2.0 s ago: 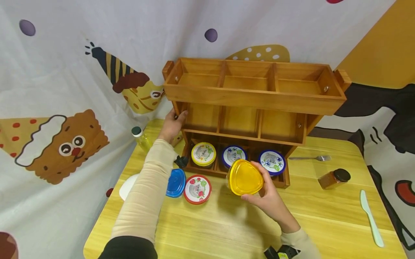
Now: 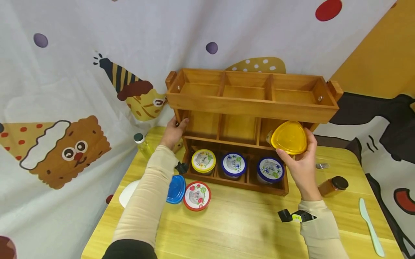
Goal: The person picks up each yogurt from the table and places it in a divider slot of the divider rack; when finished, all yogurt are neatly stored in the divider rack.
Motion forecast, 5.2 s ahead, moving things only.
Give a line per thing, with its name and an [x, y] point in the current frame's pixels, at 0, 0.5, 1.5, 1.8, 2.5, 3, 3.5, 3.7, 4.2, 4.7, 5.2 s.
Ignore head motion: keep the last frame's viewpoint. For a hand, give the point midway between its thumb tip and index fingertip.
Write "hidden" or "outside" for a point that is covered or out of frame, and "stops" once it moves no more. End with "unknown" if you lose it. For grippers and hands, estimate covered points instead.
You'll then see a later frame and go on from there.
right hand: [293, 140] [296, 139] [294, 158] [268, 166] [222, 187] [208, 196] [205, 197] [204, 198] [201, 198] [202, 198] [208, 195]

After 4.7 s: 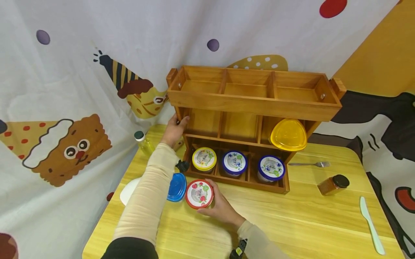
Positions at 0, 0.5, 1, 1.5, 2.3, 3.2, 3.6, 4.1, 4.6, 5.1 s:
strawberry yogurt cup with red-rimmed round lid: [200, 194] [206, 192] [213, 181] [220, 170] [238, 145] [245, 131] [245, 128] [240, 127] stops
right hand: [202, 196] [209, 193] [217, 182] [225, 172] [243, 148] [250, 133] [249, 130] [250, 130] [248, 136] [245, 146]

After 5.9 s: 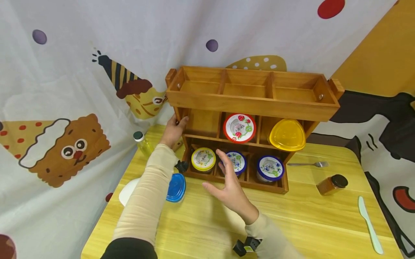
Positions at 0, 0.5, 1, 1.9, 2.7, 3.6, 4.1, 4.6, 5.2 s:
yogurt cup with blue triangular lid: [174, 187] [174, 187] [174, 187] [174, 187] [174, 188] [186, 186] [198, 179] [202, 176] [209, 163]
right hand: [212, 167] [193, 182] [187, 188] [177, 190] [176, 187] [191, 186] [204, 180] [208, 177] [216, 165]

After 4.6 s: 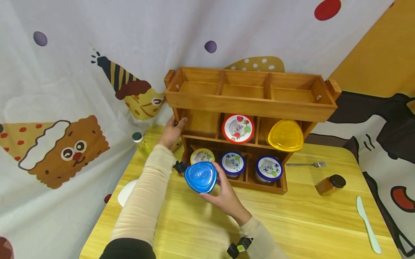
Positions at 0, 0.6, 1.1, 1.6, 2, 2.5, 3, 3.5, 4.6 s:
yogurt cup with blue triangular lid: [201, 177] [208, 163] [209, 145] [206, 133] [204, 128] [200, 125] [195, 130] stops
right hand: [207, 178] [215, 165] [216, 148] [213, 136] [210, 132] [204, 127] [200, 135] stops

